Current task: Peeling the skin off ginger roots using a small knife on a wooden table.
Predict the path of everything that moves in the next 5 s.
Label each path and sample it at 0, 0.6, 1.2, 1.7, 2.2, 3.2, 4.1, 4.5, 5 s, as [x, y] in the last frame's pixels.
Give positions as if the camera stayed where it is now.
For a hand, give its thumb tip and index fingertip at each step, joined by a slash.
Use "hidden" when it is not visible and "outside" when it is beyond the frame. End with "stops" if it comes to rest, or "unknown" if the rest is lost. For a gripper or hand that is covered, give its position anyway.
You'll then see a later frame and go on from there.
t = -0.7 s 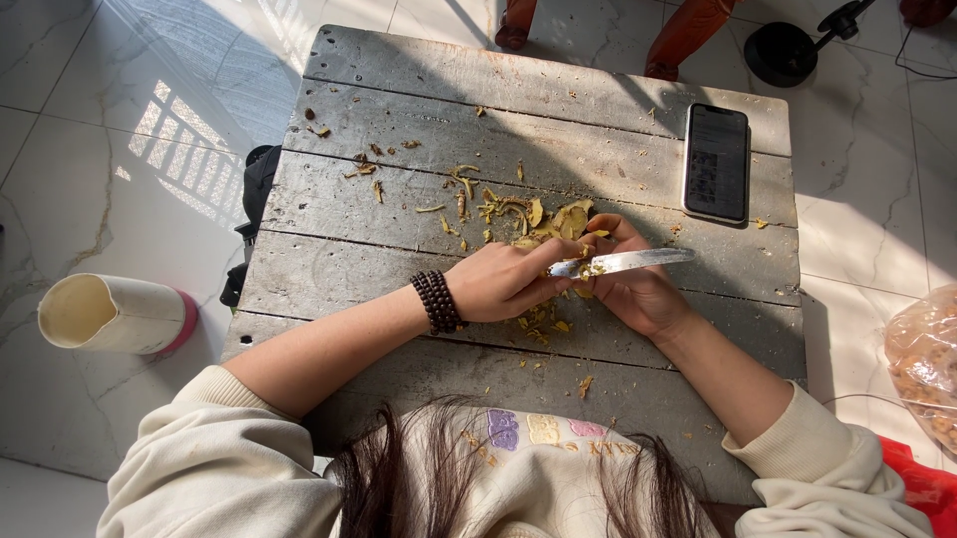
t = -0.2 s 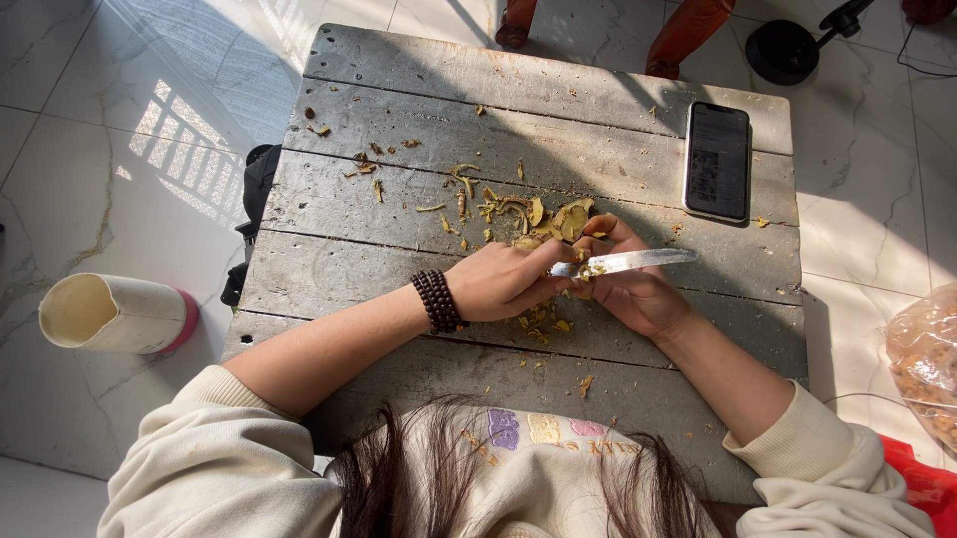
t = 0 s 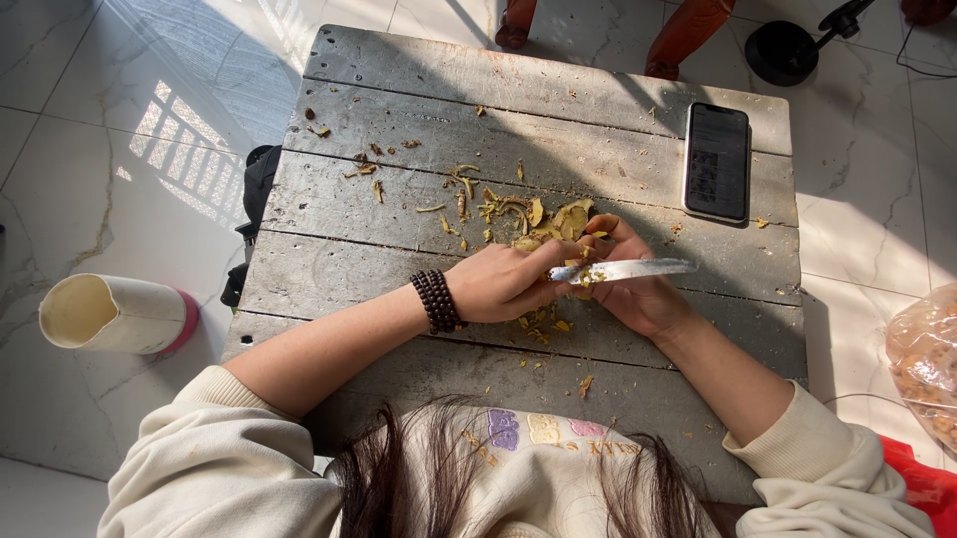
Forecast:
small knife: [616, 271] [618, 274] [619, 274] [618, 273] [619, 279] [617, 271] [615, 272] [601, 218] [583, 191]
small piece of ginger root: [588, 247] [588, 249] [592, 254] [592, 253] [592, 255] [591, 254] [589, 252] [577, 259] [574, 225]
left hand: [566, 283]/[579, 256] [564, 284]/[581, 252] [563, 286]/[598, 249] [561, 283]/[595, 247] [564, 288]/[596, 253] [560, 283]/[595, 249] [563, 283]/[596, 236] [550, 261]/[571, 203] [525, 225]/[558, 171]
right hand: [606, 269]/[591, 227] [607, 270]/[590, 228] [609, 274]/[588, 230] [604, 274]/[588, 229] [611, 275]/[586, 230] [604, 272]/[588, 231] [605, 265]/[589, 231] [594, 270]/[580, 237] [558, 240]/[554, 173]

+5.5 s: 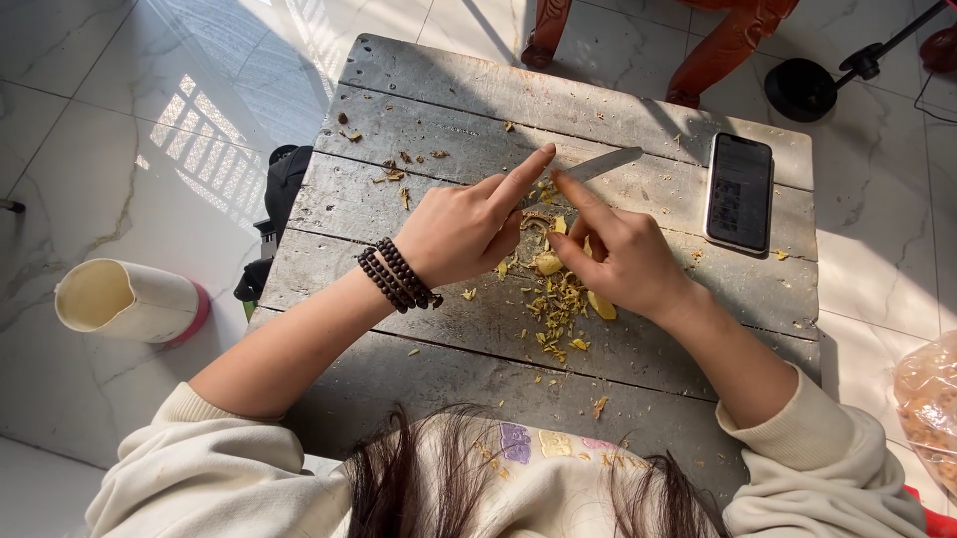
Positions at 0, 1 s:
small knife: [577, 172] [556, 156]
left hand: [515, 217]/[552, 145] [502, 202]/[525, 121]
right hand: [557, 236]/[555, 174] [551, 228]/[534, 175]

